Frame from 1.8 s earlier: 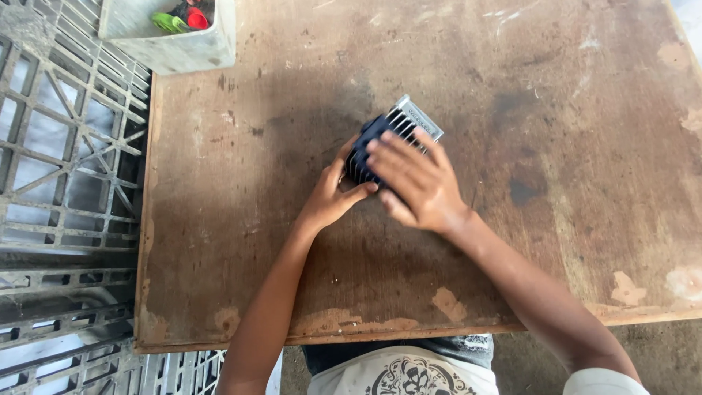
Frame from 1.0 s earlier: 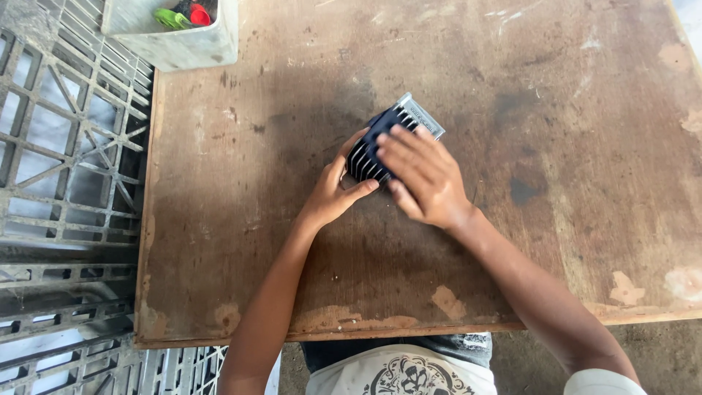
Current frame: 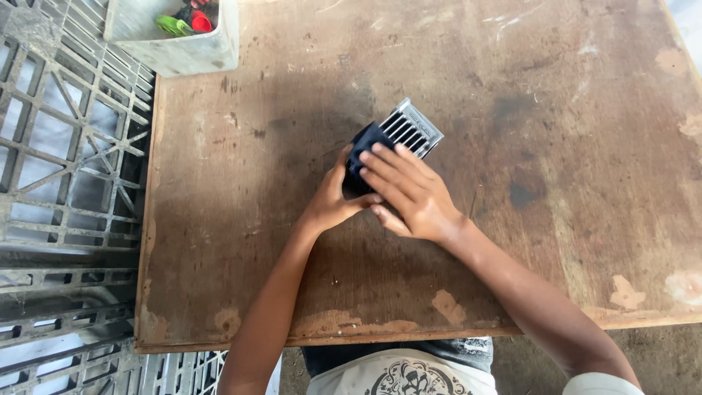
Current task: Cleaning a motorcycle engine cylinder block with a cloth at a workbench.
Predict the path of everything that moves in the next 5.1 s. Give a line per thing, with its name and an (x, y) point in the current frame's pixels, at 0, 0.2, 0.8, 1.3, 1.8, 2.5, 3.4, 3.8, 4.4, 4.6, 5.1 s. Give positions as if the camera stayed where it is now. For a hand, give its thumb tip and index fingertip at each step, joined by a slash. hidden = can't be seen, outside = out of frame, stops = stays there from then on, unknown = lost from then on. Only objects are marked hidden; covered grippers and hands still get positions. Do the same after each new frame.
dark blue cloth: (369, 151) (403, 121) (365, 152) (392, 127) (386, 131) (403, 121) (391, 137) (398, 132) (384, 141) (407, 120) (400, 129)
right hand: (372, 206)/(361, 172) (401, 168)/(391, 132) (372, 202)/(361, 173) (395, 173)/(384, 141) (382, 189)/(375, 152) (394, 177)/(388, 139) (382, 190)/(379, 159) (395, 173)/(392, 136) (380, 192)/(377, 148) (402, 163)/(400, 118) (395, 181)/(386, 139)

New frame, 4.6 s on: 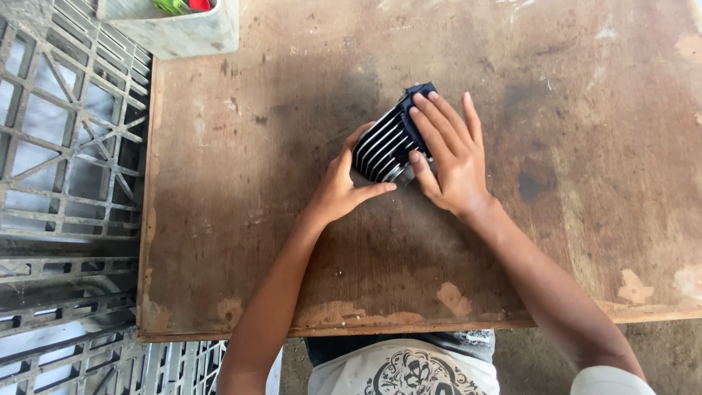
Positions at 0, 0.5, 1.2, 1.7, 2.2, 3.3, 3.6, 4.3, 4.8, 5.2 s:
dark blue cloth: (418, 111) (410, 120) (421, 113) (386, 137) (398, 125) (388, 130) (383, 138) (378, 143) (412, 114) (412, 114)
right hand: (412, 156)/(411, 109) (404, 174)/(395, 130) (413, 156)/(412, 112) (384, 191)/(378, 148) (399, 172)/(387, 135) (396, 178)/(384, 143) (387, 188)/(374, 152) (388, 192)/(372, 159) (412, 159)/(402, 121) (412, 163)/(401, 124)

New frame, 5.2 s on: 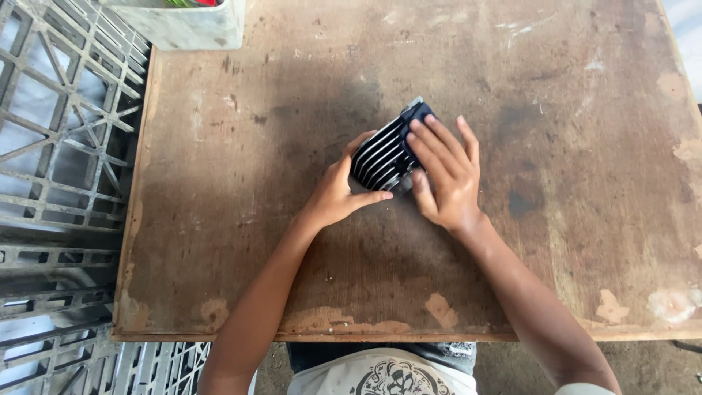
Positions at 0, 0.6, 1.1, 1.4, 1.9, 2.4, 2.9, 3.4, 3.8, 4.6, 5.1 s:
dark blue cloth: (418, 126) (401, 135) (420, 122) (406, 133) (418, 123) (392, 144) (405, 132) (421, 127) (417, 133) (403, 144) (413, 135)
right hand: (415, 173)/(407, 135) (401, 182)/(389, 149) (416, 167)/(410, 129) (403, 179)/(393, 145) (410, 169)/(406, 132) (385, 199)/(381, 160) (403, 176)/(394, 143) (410, 177)/(406, 136) (410, 183)/(402, 146) (390, 198)/(383, 161) (409, 178)/(397, 147)

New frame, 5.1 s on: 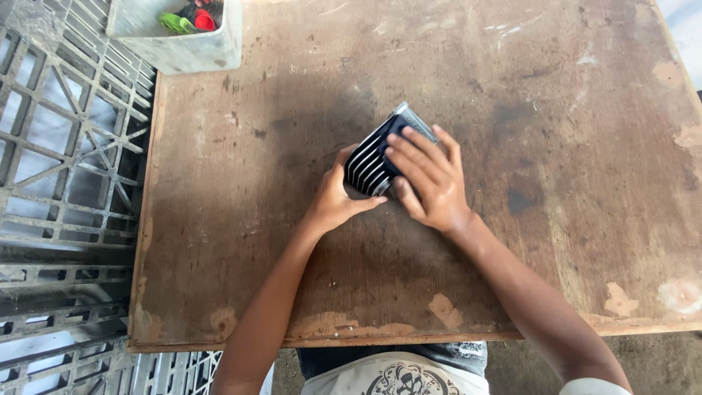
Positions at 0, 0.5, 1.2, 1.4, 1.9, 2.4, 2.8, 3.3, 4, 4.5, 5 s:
dark blue cloth: (399, 137) (389, 141) (407, 134) (405, 132) (392, 141) (392, 139) (405, 131) (384, 149) (404, 125) (410, 123) (416, 132)
right hand: (398, 180)/(385, 150) (387, 195)/(379, 160) (396, 186)/(389, 150) (398, 177)/(390, 144) (390, 197)/(379, 160) (393, 187)/(380, 156) (399, 179)/(390, 141) (378, 208)/(370, 169) (398, 178)/(393, 135) (406, 162)/(401, 123) (421, 161)/(409, 130)

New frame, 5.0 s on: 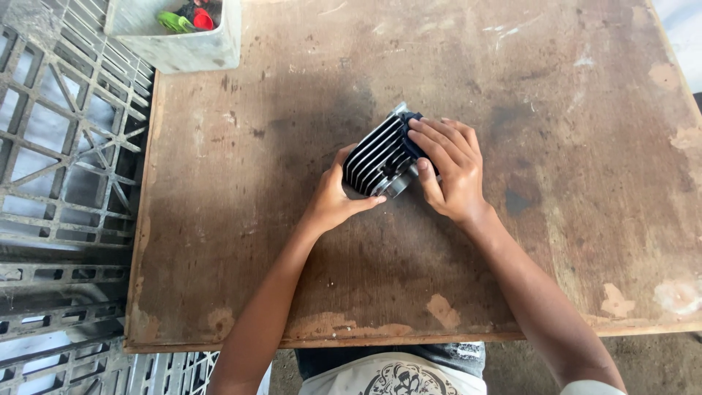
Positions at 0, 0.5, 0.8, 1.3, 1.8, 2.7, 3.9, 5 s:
right hand: (420, 160)/(408, 130) (411, 159)/(404, 124) (409, 157)/(406, 124) (412, 164)/(415, 133) (414, 155)/(411, 122) (422, 159)/(413, 126) (426, 143)/(411, 114) (415, 159)/(405, 127)

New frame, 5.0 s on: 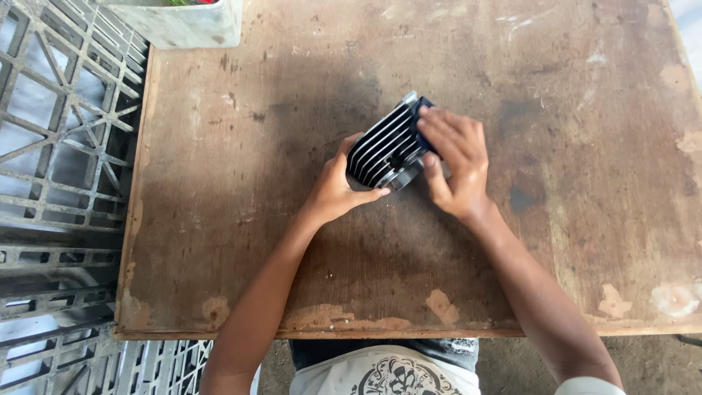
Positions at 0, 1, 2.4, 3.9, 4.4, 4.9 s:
dark blue cloth: (427, 123) (417, 129) (396, 143) (390, 148) (417, 132) (402, 133)
right hand: (426, 154)/(417, 119) (405, 179)/(398, 144) (396, 179)/(393, 144) (382, 185)/(379, 152) (407, 165)/(406, 131) (396, 176)/(393, 144)

